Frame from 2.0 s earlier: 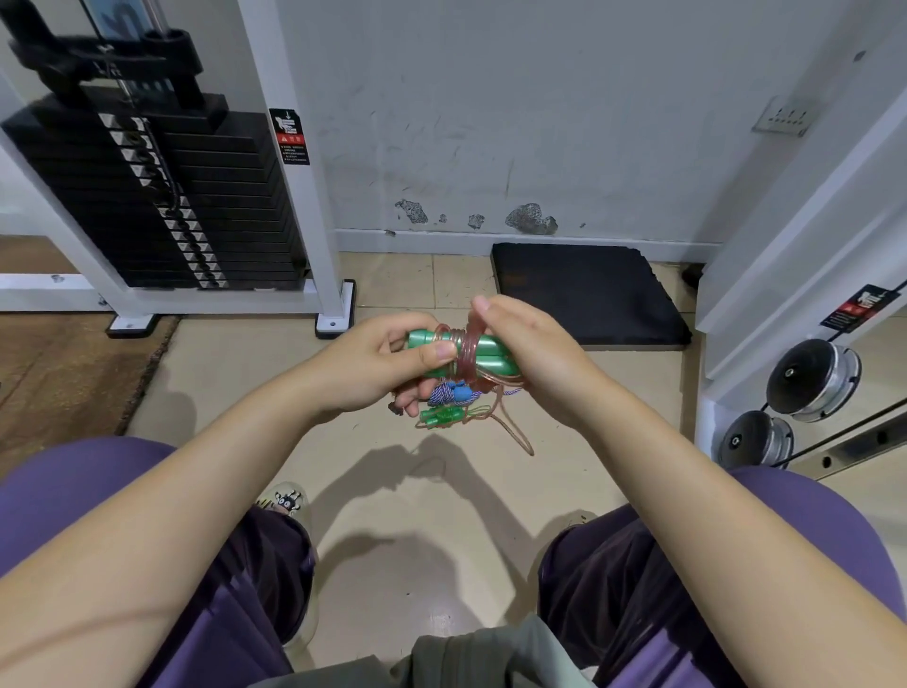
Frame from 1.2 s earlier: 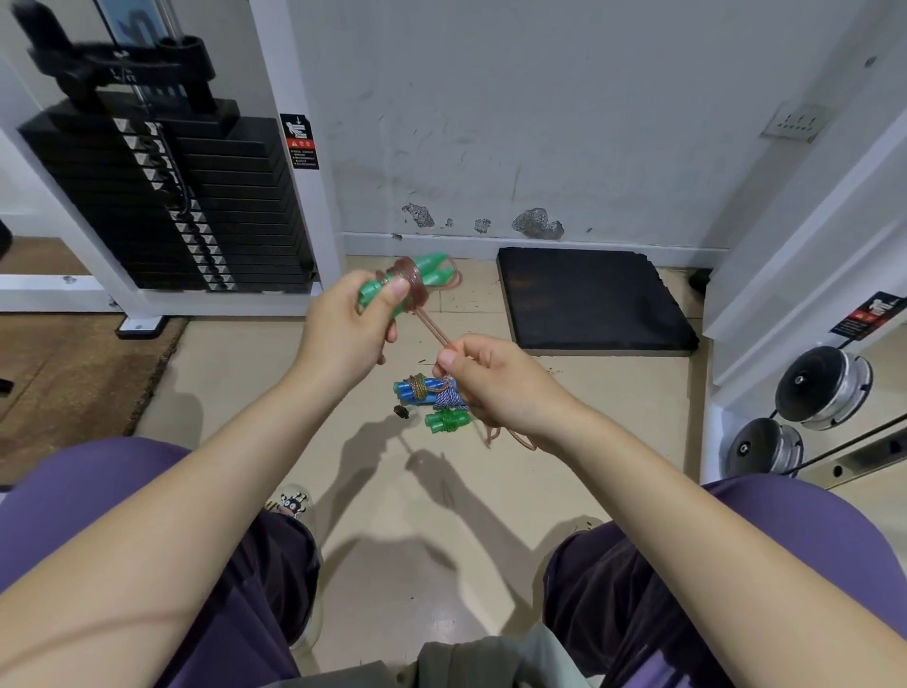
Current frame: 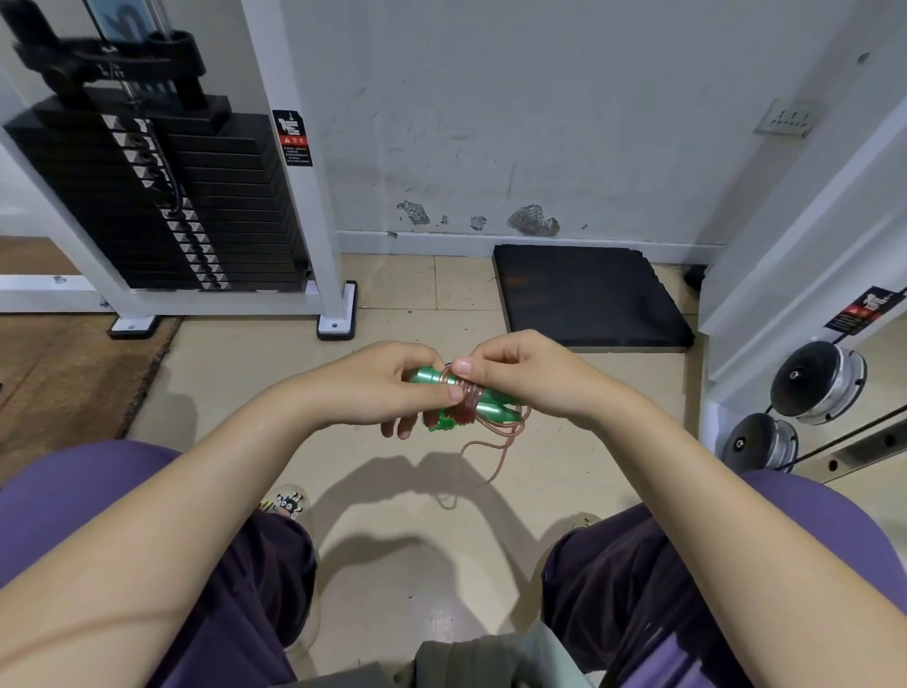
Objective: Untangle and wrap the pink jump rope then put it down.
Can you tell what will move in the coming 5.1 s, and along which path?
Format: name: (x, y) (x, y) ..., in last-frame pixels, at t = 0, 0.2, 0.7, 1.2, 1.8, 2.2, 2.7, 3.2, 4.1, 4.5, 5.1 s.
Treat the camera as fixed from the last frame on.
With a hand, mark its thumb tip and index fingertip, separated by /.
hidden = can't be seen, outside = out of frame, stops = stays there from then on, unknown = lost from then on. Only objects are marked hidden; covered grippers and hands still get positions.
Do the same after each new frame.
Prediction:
pink jump rope with green handles: (463, 396) (458, 396) (458, 405) (385, 285) (391, 279) (405, 290) (408, 299) (431, 319) (436, 345) (463, 384) (456, 366)
left hand: (465, 391)/(447, 396) (479, 409)/(454, 403) (490, 410)/(464, 424) (377, 262)/(384, 304) (386, 260)/(395, 298) (401, 270)/(409, 308) (408, 278)/(412, 318) (438, 300)/(438, 339) (457, 333)/(449, 349) (493, 378)/(472, 388) (478, 374)/(470, 354)
right hand: (451, 360)/(462, 391) (444, 367)/(466, 373) (433, 370)/(479, 385) (489, 318)/(499, 338) (469, 398)/(465, 388) (465, 359)/(463, 369) (458, 345)/(446, 348) (477, 323)/(471, 348) (468, 325)/(477, 341) (468, 339)/(480, 363) (466, 316)/(476, 352)

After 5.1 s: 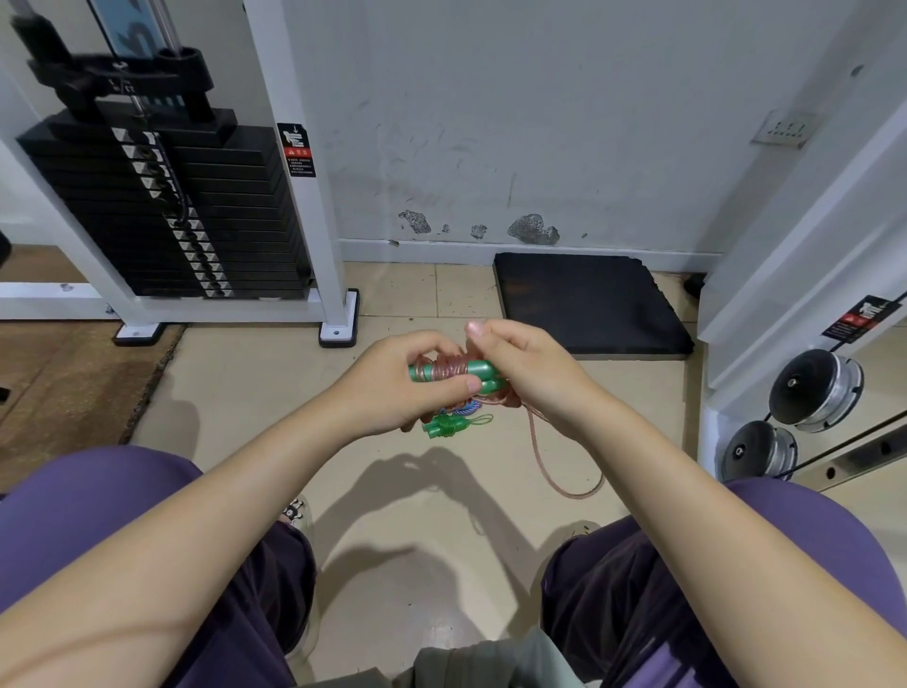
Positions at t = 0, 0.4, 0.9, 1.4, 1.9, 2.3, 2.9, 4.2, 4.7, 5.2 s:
pink jump rope with green handles: (453, 373) (428, 318) (429, 351) (451, 399) (444, 373) (423, 326) (417, 338) (434, 374) (434, 375) (433, 367)
left hand: (475, 381)/(468, 362) (436, 311)/(441, 309) (447, 344)/(444, 358) (490, 402)/(469, 413) (466, 384)/(480, 327) (436, 318)/(449, 307) (435, 329)/(438, 329) (458, 384)/(462, 368) (462, 383)/(461, 363) (460, 373)/(457, 359)
right hand: (463, 325)/(473, 360) (455, 339)/(462, 353) (469, 342)/(466, 356) (460, 377)/(487, 367) (458, 333)/(473, 367) (466, 364)/(473, 340) (484, 340)/(488, 349) (490, 355)/(478, 357) (483, 348)/(474, 353) (476, 347)/(468, 359)

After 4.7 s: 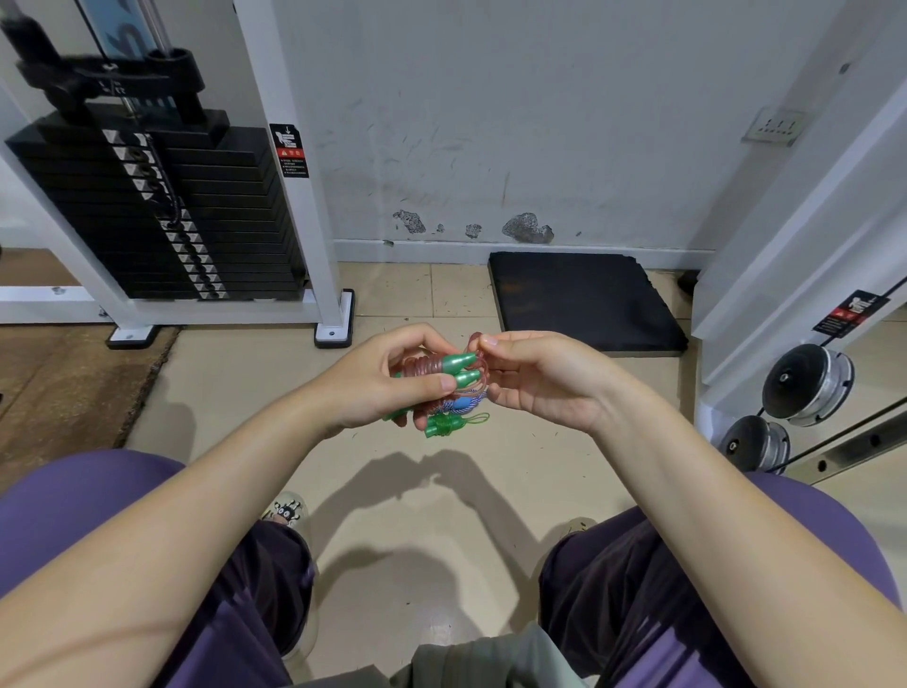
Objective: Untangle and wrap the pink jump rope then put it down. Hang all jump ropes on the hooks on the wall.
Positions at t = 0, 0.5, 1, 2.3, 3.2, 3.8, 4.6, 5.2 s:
pink jump rope with green handles: (428, 373) (427, 366) (427, 357) (420, 366) (414, 379) (413, 370) (428, 397) (433, 417)
gold jump rope with blue handles: hidden hidden hidden hidden hidden hidden (417, 379) (420, 397)
left hand: (456, 381)/(455, 362) (454, 371)/(451, 357) (455, 363)/(442, 352) (442, 361)/(436, 354) (430, 378)/(412, 384) (425, 368)/(405, 369) (439, 402)/(408, 386) (442, 400)/(421, 399)
right hand: (477, 346)/(468, 351) (469, 345)/(462, 357) (461, 359)/(465, 358) (462, 359)/(473, 353) (518, 315)/(523, 330) (482, 353)/(489, 367) (454, 402)/(459, 428) (448, 407)/(445, 417)

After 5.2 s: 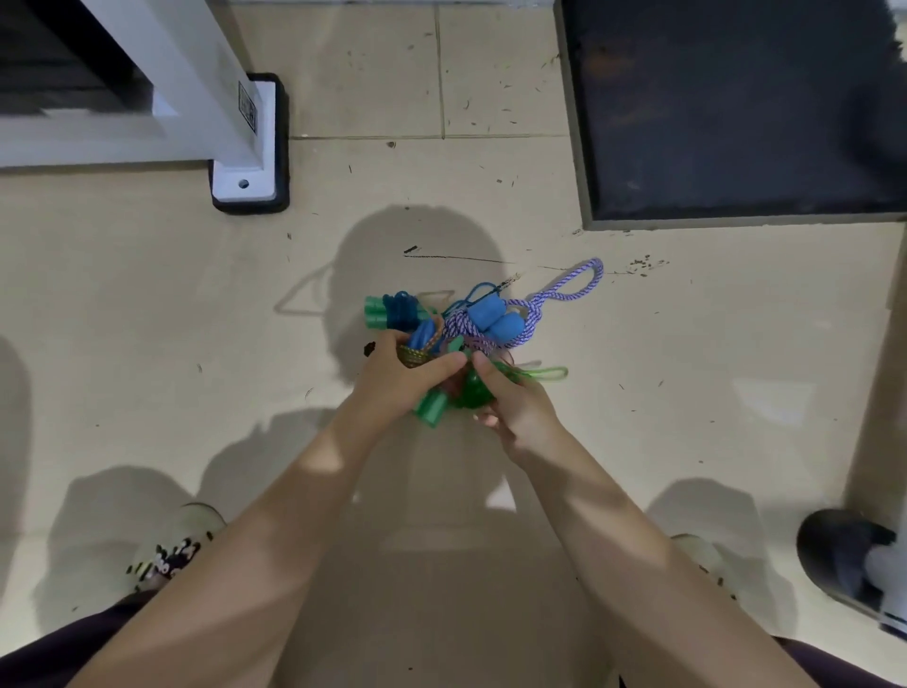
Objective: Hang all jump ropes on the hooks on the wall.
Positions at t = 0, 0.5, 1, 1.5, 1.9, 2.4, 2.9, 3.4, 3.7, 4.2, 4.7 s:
pink jump rope with green handles: (445, 383) (439, 488) hidden hidden hidden hidden hidden hidden hidden hidden hidden
green jump rope: (479, 386) (578, 476) hidden outside hidden hidden hidden hidden hidden hidden hidden
gold jump rope with blue handles: (419, 342) (362, 459) hidden hidden hidden hidden hidden hidden hidden hidden hidden
left hand: (463, 354)/(422, 339) (592, 551)/(534, 354) unknown
right hand: (475, 356)/(468, 365) (488, 378)/(410, 374) unknown

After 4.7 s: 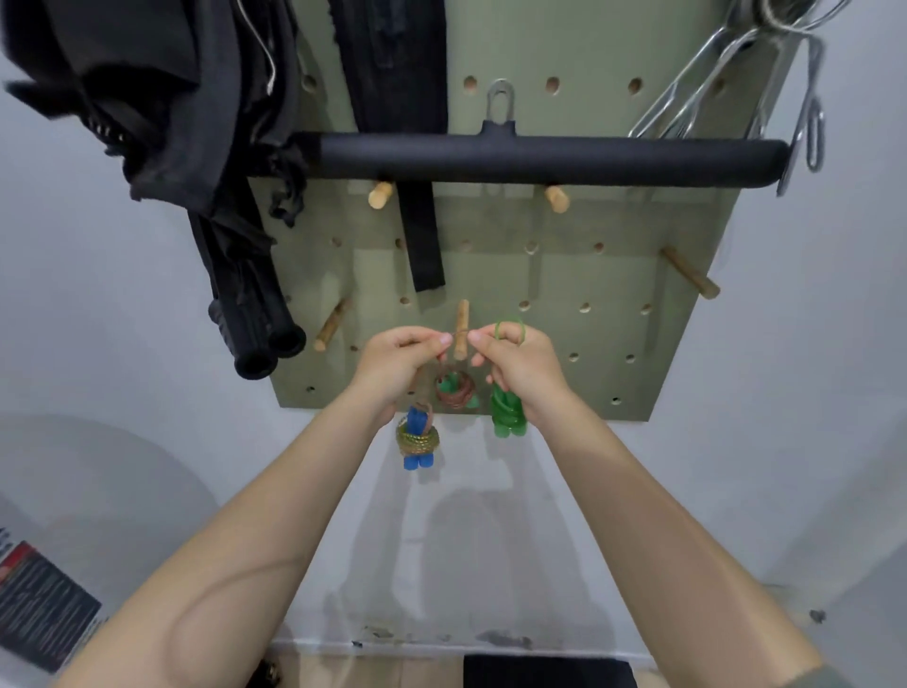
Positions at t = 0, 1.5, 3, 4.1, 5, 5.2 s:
pink jump rope with green handles: (455, 390) hidden hidden (480, 383) stops
green jump rope: (507, 411) (460, 394) (471, 396) stops
gold jump rope with blue handles: (417, 440) (429, 427) (439, 408) (436, 394) stops
left hand: (449, 337)/(447, 340) (452, 328)/(454, 330) (449, 330)/(450, 334) (357, 520)/(366, 533) outside outside
right hand: (474, 336)/(471, 342) (475, 324)/(470, 330) (471, 342)/(467, 349) (428, 531)/(424, 557) outside outside

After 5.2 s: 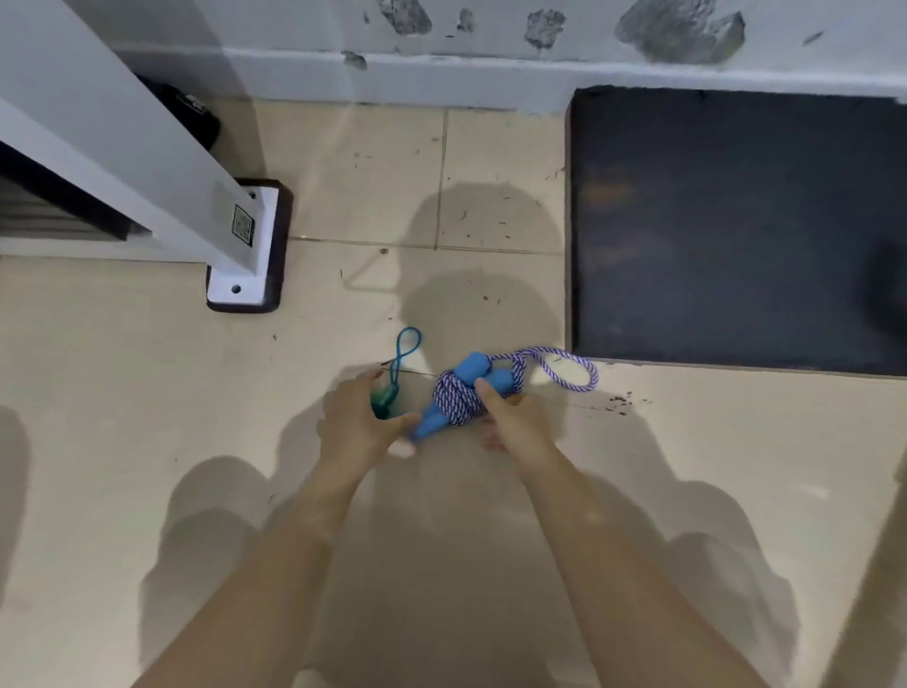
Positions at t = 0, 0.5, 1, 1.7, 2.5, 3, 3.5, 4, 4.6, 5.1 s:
teal jump rope with green handles: (384, 399) (402, 365) hidden hidden hidden hidden hidden hidden hidden hidden
left hand: (421, 416)/(386, 374) (408, 351)/(412, 340) unknown
right hand: (472, 380)/(479, 409) (464, 371)/(477, 361) unknown

